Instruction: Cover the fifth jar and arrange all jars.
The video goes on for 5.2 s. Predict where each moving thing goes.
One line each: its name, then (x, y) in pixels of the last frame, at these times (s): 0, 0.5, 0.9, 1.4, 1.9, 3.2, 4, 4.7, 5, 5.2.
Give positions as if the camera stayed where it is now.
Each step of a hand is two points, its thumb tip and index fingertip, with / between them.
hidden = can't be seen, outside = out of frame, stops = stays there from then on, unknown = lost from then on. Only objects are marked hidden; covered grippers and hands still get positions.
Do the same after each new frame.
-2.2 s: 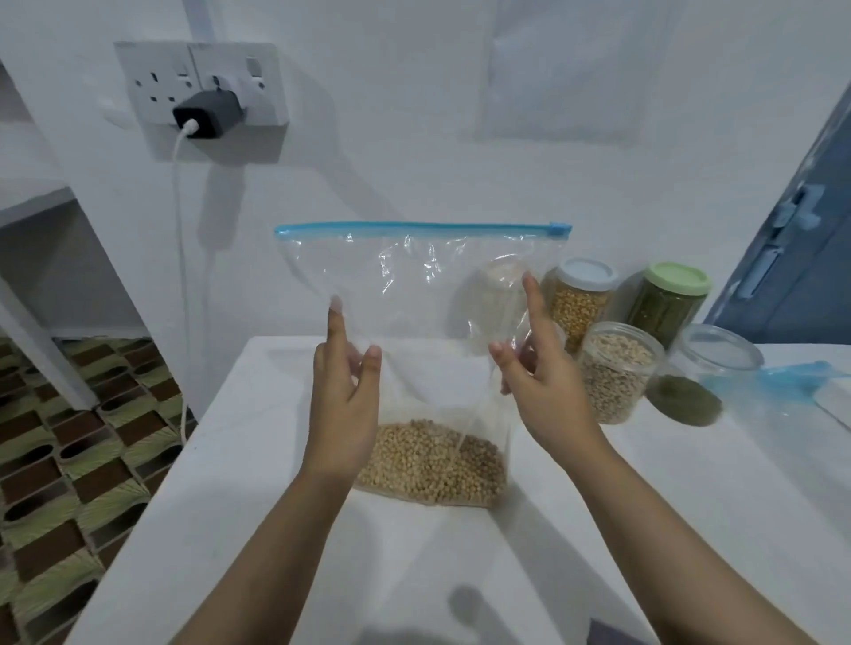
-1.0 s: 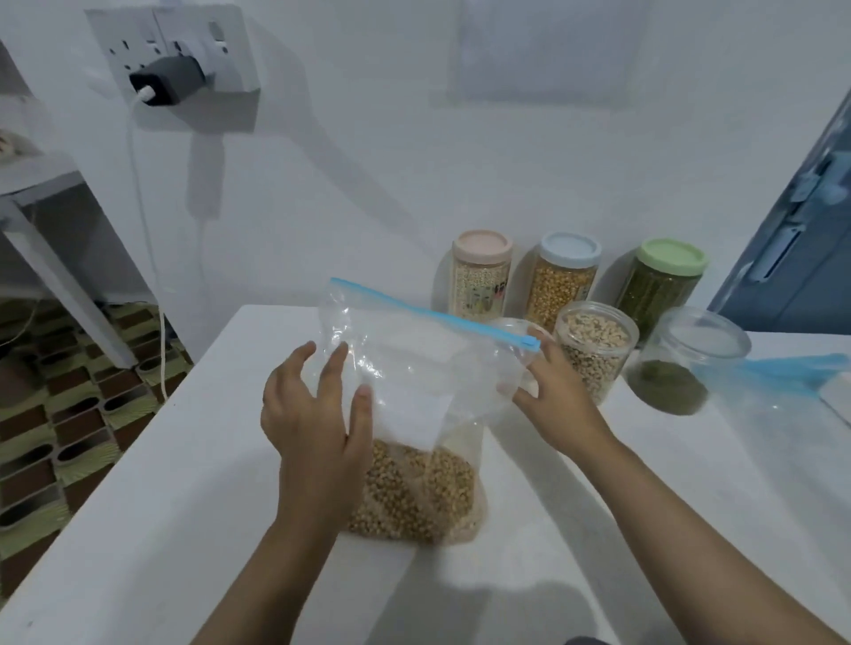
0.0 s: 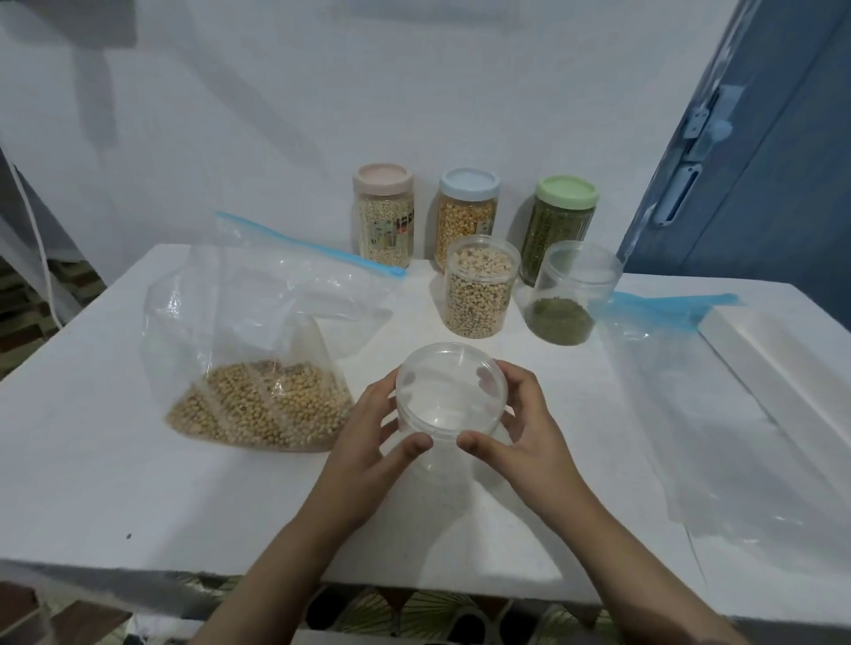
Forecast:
clear zip bag with blue seal: (259, 339) (259, 339) (259, 339) (259, 339) (259, 339) (191, 273) (219, 301) (100, 185) (134, 210) (122, 205)
clear plastic jar: (448, 426) (449, 427) (450, 428) (450, 425) (459, 405) (326, 373) stops
clear round jar lid: (451, 387) (448, 387) (452, 388) (456, 384) (544, 398) (532, 396) stops
left hand: (433, 430)/(412, 367) (427, 425)/(413, 368) (432, 426)/(419, 365) (441, 424)/(421, 354) (439, 406)/(413, 344) (200, 113)/(221, 79) (90, 163)/(120, 157) outside outside (28, 29)/outside
right hand: (456, 441)/(482, 365) (486, 423)/(505, 356) (468, 436)/(493, 339) (458, 434)/(480, 327) (539, 427)/(573, 387) (257, 125)/(248, 81) (356, 159)/(340, 131) (317, 97)/(289, 72) (330, 204)/(286, 170) (227, 159)/(218, 119)

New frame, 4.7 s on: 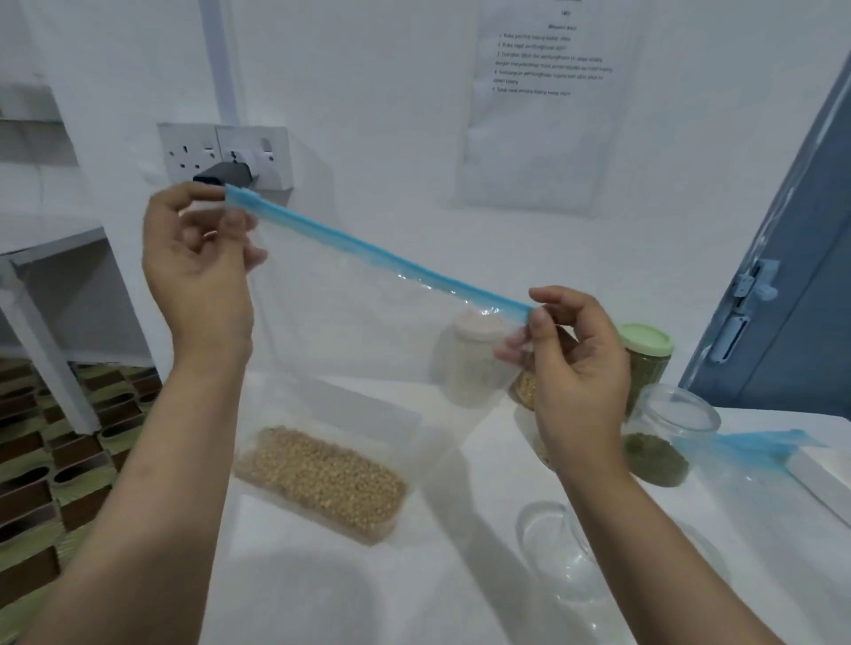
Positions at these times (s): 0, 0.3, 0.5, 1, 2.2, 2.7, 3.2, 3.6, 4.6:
clear zip bag with blue seal: (366, 379) (356, 387) (359, 388) (350, 407) (379, 442) (389, 446) (411, 448) (466, 403) (537, 355)
left hand: (232, 210)/(218, 191) (282, 247)/(281, 226) (316, 256)/(318, 233) (300, 387)/(291, 341) (256, 408)/(225, 386) (270, 399)/(231, 366) (296, 393)/(278, 365) (345, 337)/(323, 302) (413, 242)/(388, 193)
right hand: (543, 311)/(532, 297) (510, 377)/(491, 356) (459, 353)/(444, 317) (410, 312)/(387, 271) (464, 368)/(468, 315) (492, 378)/(501, 326) (492, 378)/(498, 327) (565, 347)/(584, 295) (670, 335)/(692, 296)

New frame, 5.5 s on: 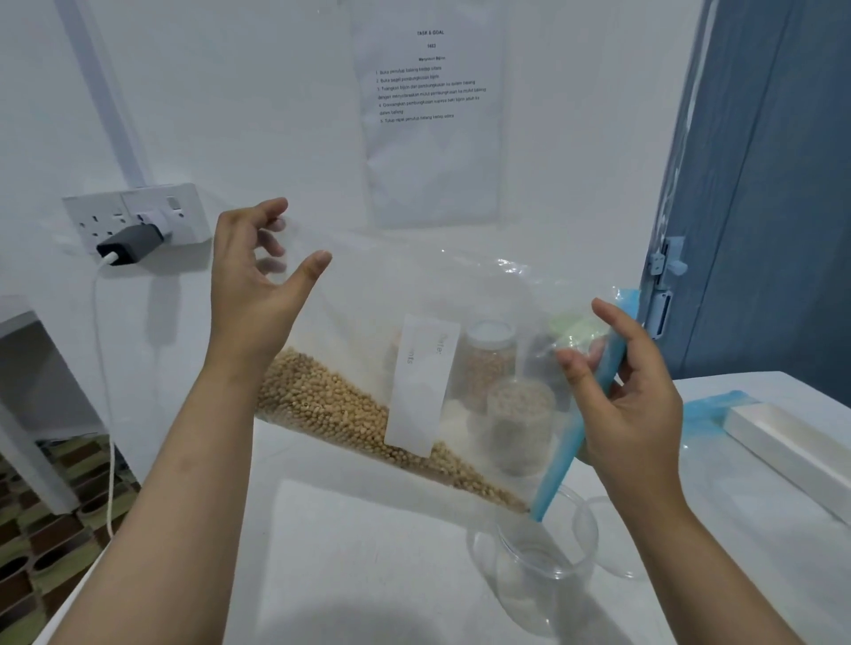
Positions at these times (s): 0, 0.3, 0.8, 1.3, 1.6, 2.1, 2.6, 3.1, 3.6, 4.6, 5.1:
clear zip bag with blue seal: (432, 362) (435, 362) (437, 361) (441, 363) (442, 364) (442, 365) (446, 365) (449, 365) (448, 369) (456, 371) (458, 366)
left hand: (323, 253)/(285, 203) (329, 246)/(290, 195) (340, 240)/(304, 185) (347, 236)/(312, 180) (348, 238)/(313, 182) (350, 239)/(318, 183) (357, 237)/(324, 181) (361, 237)/(327, 178) (361, 238)/(329, 178) (376, 235)/(346, 173) (376, 229)/(346, 167)
right hand: (569, 352)/(595, 302) (573, 362)/(605, 310) (581, 378)/(616, 324) (584, 379)/(622, 325) (586, 379)/(625, 327) (586, 379)/(625, 326) (592, 385)/(632, 327) (598, 389)/(637, 331) (599, 391)/(639, 334) (600, 390)/(646, 334) (607, 389)/(654, 329)

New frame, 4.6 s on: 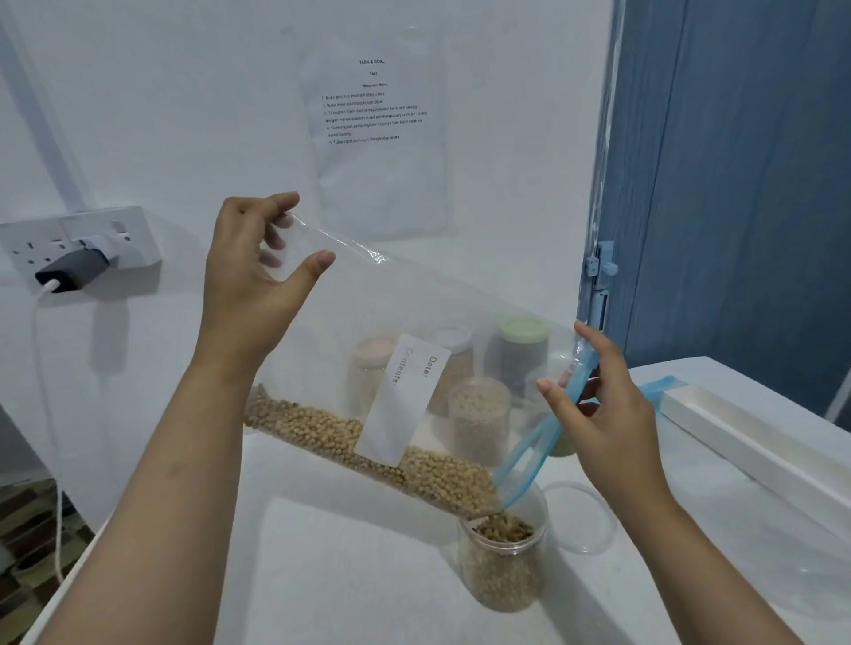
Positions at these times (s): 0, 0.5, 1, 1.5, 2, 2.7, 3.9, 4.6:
clear zip bag with blue seal: (410, 372) (411, 368) (413, 368) (415, 367) (416, 365) (416, 360) (422, 357) (424, 363)
left hand: (328, 251)/(296, 196) (328, 246)/(295, 190) (331, 243)/(299, 186) (334, 239)/(303, 182) (335, 236)/(305, 175) (334, 224)/(302, 163) (352, 224)/(325, 161) (357, 227)/(329, 165)
right hand: (540, 381)/(572, 328) (545, 379)/(578, 323) (548, 376)/(580, 319) (553, 376)/(589, 323) (555, 377)/(590, 324) (558, 371)/(595, 319) (571, 375)/(601, 328) (522, 325)/(522, 271)

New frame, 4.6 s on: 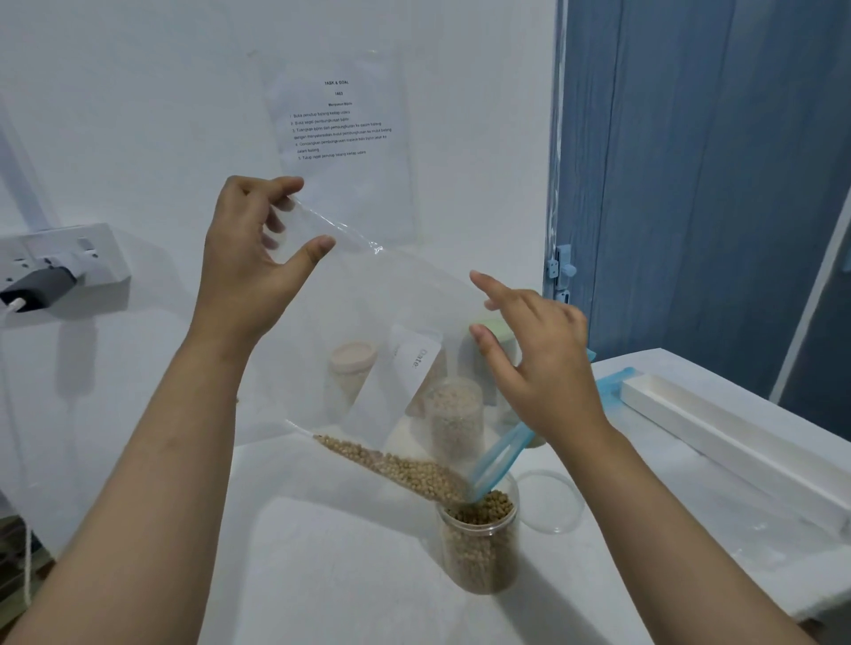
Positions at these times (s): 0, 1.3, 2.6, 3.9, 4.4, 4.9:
clear zip bag with blue seal: (396, 359) (382, 361) (394, 366) (408, 347) (416, 342) (418, 340)
left hand: (328, 237)/(300, 180) (292, 300)/(234, 250) (282, 353)/(249, 328) (270, 310)/(247, 273) (275, 299)/(256, 258) (279, 290)/(255, 253)
right hand: (483, 320)/(481, 271) (449, 297)/(439, 252) (453, 302)/(445, 264) (497, 307)/(500, 257) (510, 307)/(507, 264) (516, 309)/(510, 267)

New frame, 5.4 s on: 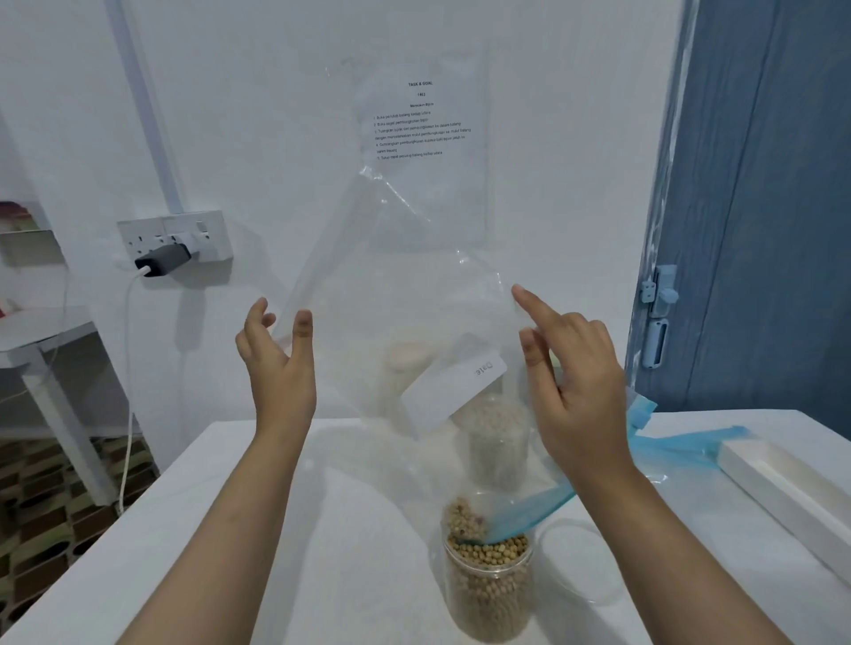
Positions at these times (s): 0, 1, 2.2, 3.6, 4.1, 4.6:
clear zip bag with blue seal: (425, 359) (451, 347) (492, 342) (504, 342) (500, 353) (524, 334)
left hand: (300, 309)/(263, 295) (323, 277)/(284, 253) (404, 291)/(338, 266) (420, 288)/(332, 229) (437, 353)/(345, 302) (461, 352)/(382, 285)
right hand: (533, 331)/(530, 285) (551, 356)/(567, 297) (585, 378)/(624, 317) (605, 382)/(651, 322) (596, 394)/(636, 334) (619, 383)/(661, 327)

